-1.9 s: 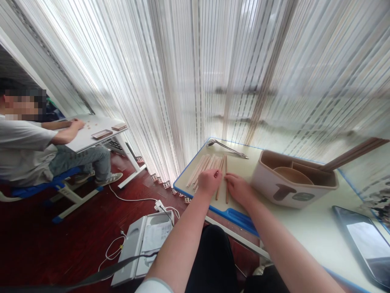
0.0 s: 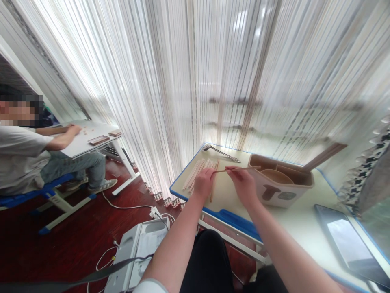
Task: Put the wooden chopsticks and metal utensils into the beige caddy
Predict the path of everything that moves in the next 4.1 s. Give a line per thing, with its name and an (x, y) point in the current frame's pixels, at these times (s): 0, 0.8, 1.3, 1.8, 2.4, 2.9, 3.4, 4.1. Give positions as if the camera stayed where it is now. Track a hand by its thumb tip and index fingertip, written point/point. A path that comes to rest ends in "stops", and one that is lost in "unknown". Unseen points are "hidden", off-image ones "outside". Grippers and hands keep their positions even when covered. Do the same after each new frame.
brown wooden chopstick: (236, 169) (258, 138) (275, 132) (338, 123) (327, 146) (321, 153) hidden hidden
bunch of brown wooden chopsticks: (324, 157) (324, 157) (324, 157) (324, 157) (324, 157) (325, 156) (315, 159) (314, 158)
left hand: (214, 173)/(216, 171) (239, 164)/(242, 162) (255, 162)/(258, 159) (306, 155)/(309, 155) (308, 161)/(308, 162) (309, 163)/(305, 163) (312, 164)/(310, 164) (318, 164)/(310, 164)
right hand: (229, 172)/(228, 169) (260, 141)/(255, 145) (280, 132)/(276, 134) (352, 112)/(350, 114) (347, 128)/(339, 128) (340, 139)/(335, 138) (342, 150)/(334, 143) (329, 149)/(322, 146)

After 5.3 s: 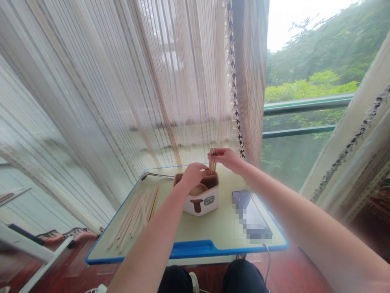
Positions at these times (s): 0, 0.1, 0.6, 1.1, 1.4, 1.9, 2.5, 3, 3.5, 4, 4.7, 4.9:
brown wooden chopstick: (154, 203) (154, 203) (155, 207) (155, 211) (161, 207) (163, 205) (157, 203) (153, 214) (156, 217) (152, 205) (196, 146) (204, 140)
left hand: (209, 171)/(210, 170) (210, 172)/(210, 171) (162, 182)/(163, 176) (145, 217)/(145, 216) (141, 217)/(144, 216) (146, 212)/(146, 212) (141, 212)/(142, 206) (142, 214)/(145, 203) (149, 213)/(153, 206) (151, 212)/(154, 208) (196, 176)/(196, 172) (201, 168)/(201, 165)
right hand: (209, 158)/(208, 156) (210, 159)/(209, 155) (184, 191)/(185, 179) (160, 220)/(154, 215) (161, 217)/(160, 213) (164, 216)/(163, 209) (163, 217)/(159, 210) (159, 224)/(157, 219) (156, 225)/(155, 215) (146, 208)/(144, 206) (191, 145)/(191, 140) (203, 136)/(201, 127)

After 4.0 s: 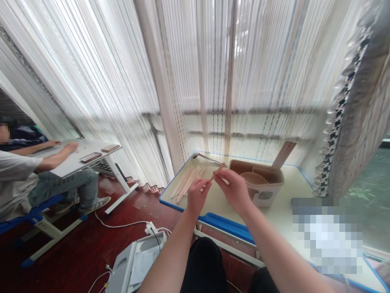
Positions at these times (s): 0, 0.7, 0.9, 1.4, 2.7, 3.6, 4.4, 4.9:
brown wooden chopstick: (212, 177) (278, 132) (289, 127) (287, 131) (283, 154) hidden hidden hidden
brown wooden chopstick: hidden (200, 185) (200, 185) (200, 185) (200, 185) (200, 185) (214, 185) (216, 197)
left hand: (210, 183)/(210, 181) (265, 164)/(264, 161) (270, 157)/(269, 155) (274, 159)/(275, 157) (273, 163)/(277, 162) (195, 189)/(196, 190) (195, 191)/(199, 189) (196, 192)/(198, 189)
right hand: (215, 177)/(213, 175) (283, 127)/(279, 123) (297, 120)/(293, 109) (295, 124)/(302, 97) (290, 141)/(282, 139) (208, 189)/(202, 183) (215, 202)/(210, 197) (219, 208)/(212, 209)

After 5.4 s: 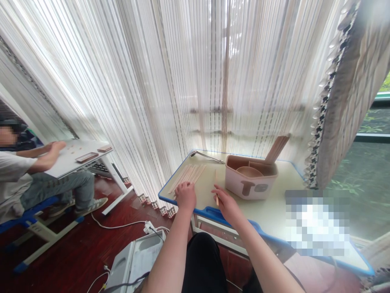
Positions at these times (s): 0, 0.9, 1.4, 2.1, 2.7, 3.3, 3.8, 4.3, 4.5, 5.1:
brown wooden chopstick: (216, 187) (219, 186) (217, 184) (216, 162) (231, 147) (267, 126) (272, 130) (271, 146) hidden hidden
left hand: (191, 188)/(195, 185) (192, 187)/(193, 184) (210, 187)/(211, 182) (214, 181)/(216, 178) (228, 172)/(230, 170) (262, 146)/(264, 145) (265, 149)/(268, 149) (268, 154)/(270, 154) (271, 155)/(270, 152) (272, 155)/(271, 155)
right hand: (217, 197)/(211, 192) (219, 194)/(214, 188) (218, 184)/(210, 181) (219, 161)/(214, 159) (234, 143)/(231, 142) (276, 110)/(274, 110) (282, 114)/(278, 106) (281, 126)/(274, 123) (277, 134)/(271, 132) (278, 141)/(274, 138)

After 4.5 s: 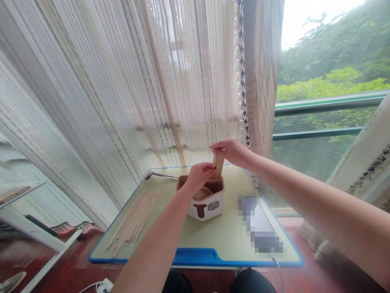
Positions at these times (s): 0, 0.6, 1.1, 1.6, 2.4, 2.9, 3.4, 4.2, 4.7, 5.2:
pale wooden chopstick: hidden hidden hidden hidden (144, 219) (147, 221) (145, 222) (154, 206) (157, 196) (158, 194)
left hand: (216, 171)/(216, 167) (216, 171)/(217, 170) (206, 167)/(202, 163) (114, 207)/(119, 204) (131, 224)/(137, 216) (135, 223)/(139, 212) (129, 218)/(134, 210) (154, 217)/(158, 212) (156, 217)/(161, 213) (157, 217)/(162, 214)
right hand: (215, 151)/(210, 149) (218, 157)/(215, 154) (218, 149)/(216, 140) (142, 214)/(133, 211) (150, 221)/(143, 220) (149, 223)/(144, 226) (150, 224)/(143, 227) (153, 210)/(151, 206) (154, 205)/(155, 198) (153, 203)/(153, 198)

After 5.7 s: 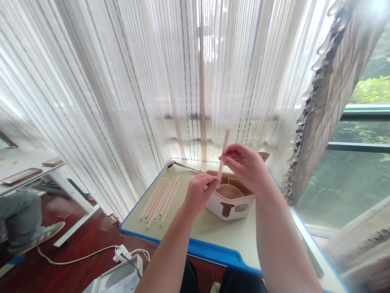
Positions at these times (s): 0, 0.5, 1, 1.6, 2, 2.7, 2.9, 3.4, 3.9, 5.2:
pale wooden chopstick: (224, 156) (224, 172) (220, 181) (219, 181) (216, 179) (216, 181) (216, 181) (216, 181) (216, 181) (219, 168)
pale wooden chopstick: hidden hidden hidden hidden hidden hidden hidden (174, 199) (182, 199) (253, 192)
left hand: (218, 181)/(220, 180) (224, 188)/(226, 187) (221, 189)/(223, 189) (222, 188)/(223, 187) (219, 187)/(217, 183) (173, 196)/(174, 191) (158, 203)/(158, 196) (164, 209)/(164, 204) (163, 209)/(163, 204) (230, 167)/(225, 166)
right hand: (223, 156)/(223, 155) (228, 177)/(226, 175) (222, 175)/(219, 173) (221, 177)/(218, 176) (220, 175)/(217, 170) (220, 183)/(222, 172) (185, 208)/(181, 201) (171, 209)/(171, 209) (183, 210)/(186, 211) (247, 197)/(244, 205)

